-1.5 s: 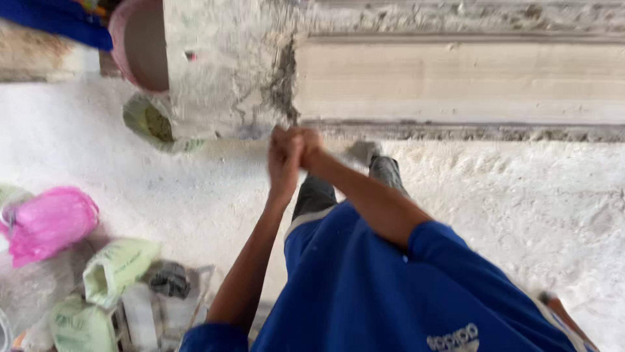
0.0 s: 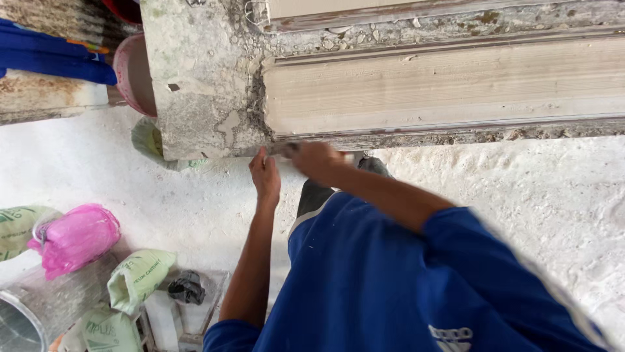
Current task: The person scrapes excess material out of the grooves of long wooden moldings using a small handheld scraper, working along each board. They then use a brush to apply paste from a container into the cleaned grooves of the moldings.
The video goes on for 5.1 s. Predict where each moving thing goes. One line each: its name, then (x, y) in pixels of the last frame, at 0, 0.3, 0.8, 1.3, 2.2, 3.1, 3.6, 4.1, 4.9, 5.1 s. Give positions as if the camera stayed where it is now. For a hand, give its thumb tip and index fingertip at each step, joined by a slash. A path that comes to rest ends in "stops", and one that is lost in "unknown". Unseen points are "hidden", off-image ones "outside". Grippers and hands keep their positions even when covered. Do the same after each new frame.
small metal scraper with red handle: (293, 150) (370, 149) (277, 164) (349, 172) (341, 174) (494, 172) (574, 205) (587, 188) (609, 159) (542, 148)
left hand: (268, 156)/(264, 147) (264, 156)/(262, 146) (275, 120)/(262, 97) (306, 145)/(296, 97) (354, 123)/(347, 79) (435, 131)/(443, 83) (437, 122)/(443, 75) (433, 117)/(438, 72) (536, 120)/(554, 85) (532, 117)/(552, 82)
right hand: (312, 162)/(295, 149) (368, 162)/(346, 146) (280, 179)/(277, 169) (383, 159)/(389, 158) (351, 179)/(352, 164) (489, 177)/(494, 159) (589, 178)/(571, 178) (613, 166)/(604, 157) (599, 161)/(595, 146) (557, 159)/(545, 148)

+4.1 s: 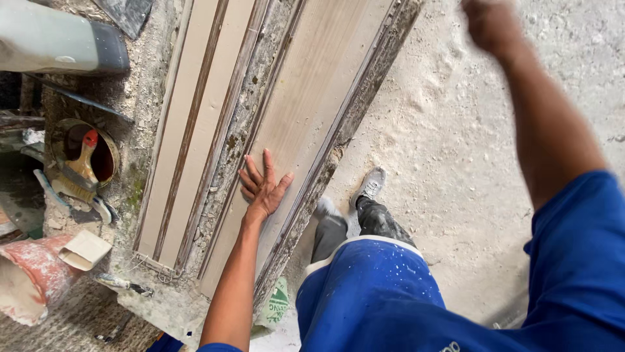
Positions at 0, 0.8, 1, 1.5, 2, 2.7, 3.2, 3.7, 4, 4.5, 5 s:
small metal scraper with red handle: (463, 54) (437, 23) (380, 91) outside outside outside outside outside outside outside (278, 172)
left hand: (292, 178)/(263, 152) (333, 105)/(308, 77) (330, 105)/(307, 76) (347, 30)/(322, 6) outside outside outside (441, 84)/(418, 97) (433, 104)/(411, 115) (455, 220)/(441, 236) (433, 219)/(429, 229)
right hand: (445, 24)/(435, 23) (430, 37)/(415, 30) (399, 83)/(387, 82) outside outside outside outside outside outside outside (285, 175)/(267, 174)

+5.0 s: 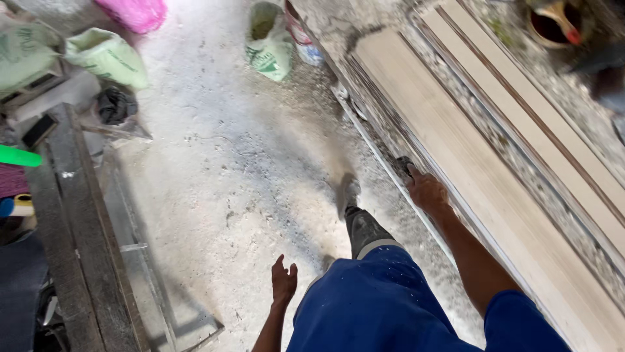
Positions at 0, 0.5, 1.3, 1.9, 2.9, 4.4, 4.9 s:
small metal scraper with red handle: (410, 172) (375, 92) (358, 78) (369, 97) (372, 102) (367, 97) (358, 90)
left hand: (294, 264)/(282, 254) (281, 179)/(268, 176) (250, 123)/(241, 117) (328, 75)/(316, 61) (318, 44)/(314, 34) (343, 78)/(352, 65) (337, 65)/(342, 51)
right hand: (405, 177)/(412, 161) (372, 91)/(373, 87) (351, 77)/(358, 74) (368, 96)/(371, 98) (371, 105)/(375, 107) (371, 99)/(374, 100) (361, 103)/(361, 88)

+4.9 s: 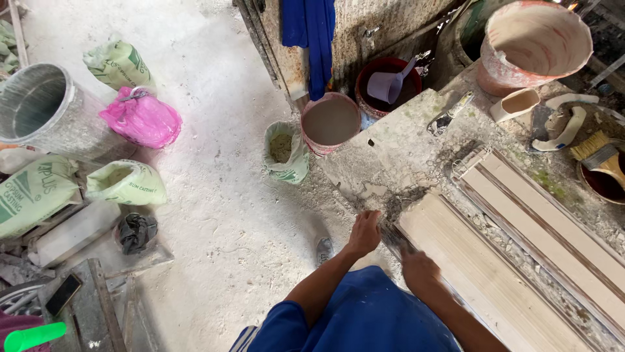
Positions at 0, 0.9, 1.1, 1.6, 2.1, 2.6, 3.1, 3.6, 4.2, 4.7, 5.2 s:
small metal scraper with red handle: (401, 245) (427, 267) (398, 233) (404, 258) (428, 334) (387, 274) (376, 258) (373, 263) (377, 258) (380, 257) (388, 251)
left hand: (377, 224)/(380, 209) (374, 228)/(377, 214) (373, 231)/(377, 217) (365, 239)/(369, 229) (374, 235)/(383, 222) (384, 236)/(400, 231) (390, 243)/(398, 238) (390, 242)/(397, 243) (390, 240)/(399, 246) stops
right hand: (408, 263)/(403, 241) (427, 272)/(435, 262) (398, 237)/(402, 234) (403, 267)/(404, 248) (425, 338)/(441, 335) (383, 277)/(393, 271) (383, 250)/(380, 258) (389, 250)/(383, 257) (388, 248)/(387, 256) (389, 248)/(386, 254) (393, 246)/(392, 252)

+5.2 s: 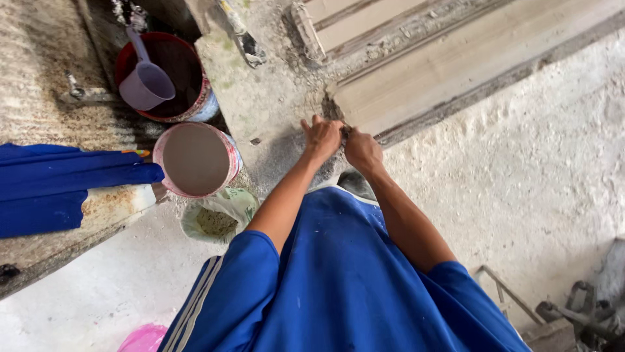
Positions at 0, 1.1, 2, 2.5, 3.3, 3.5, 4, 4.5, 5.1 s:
small metal scraper with red handle: (352, 139) (351, 147) (358, 147) (356, 151) (350, 146) (355, 146) (354, 139) (363, 131) (355, 135)
left hand: (338, 129)/(344, 127) (342, 116)/(342, 115) (339, 138)/(345, 133) (344, 144)/(347, 132) (339, 132)/(341, 128) (345, 125)/(340, 123) (340, 115)/(339, 114) (349, 123)/(350, 128) (349, 132)/(351, 131)
right hand: (349, 134)/(353, 135) (346, 136)/(352, 142) (344, 130)/(352, 135) (343, 126)/(352, 131) (336, 118)/(346, 121) (343, 124)/(353, 127) (331, 114)/(341, 118) (348, 114)/(348, 98) (336, 110)/(346, 114)

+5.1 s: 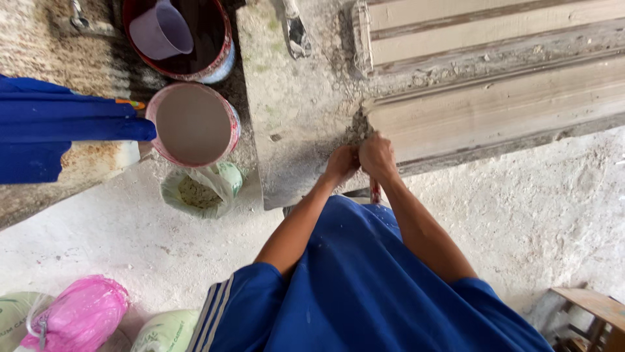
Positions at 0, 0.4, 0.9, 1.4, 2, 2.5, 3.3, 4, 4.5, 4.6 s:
small metal scraper with red handle: (374, 164) (372, 161) (371, 150) (378, 142) (373, 193) (347, 160) (360, 181) (346, 175) (370, 184) (374, 188)
left hand: (365, 156)/(368, 155) (368, 156)/(364, 156) (367, 110)/(368, 104) (363, 115)/(366, 115) (356, 151)/(359, 128) (350, 123)/(356, 117) (342, 120)/(348, 110) (333, 123)/(341, 105) (319, 136)/(325, 114) (319, 139)/(323, 119)
right hand: (364, 135)/(370, 140) (361, 128)/(359, 138) (360, 122)/(363, 128) (356, 110)/(360, 118) (373, 203)/(372, 182) (343, 168)/(346, 153) (354, 190)/(361, 171) (347, 188)/(347, 169) (371, 192)/(365, 174) (370, 193)/(363, 175)

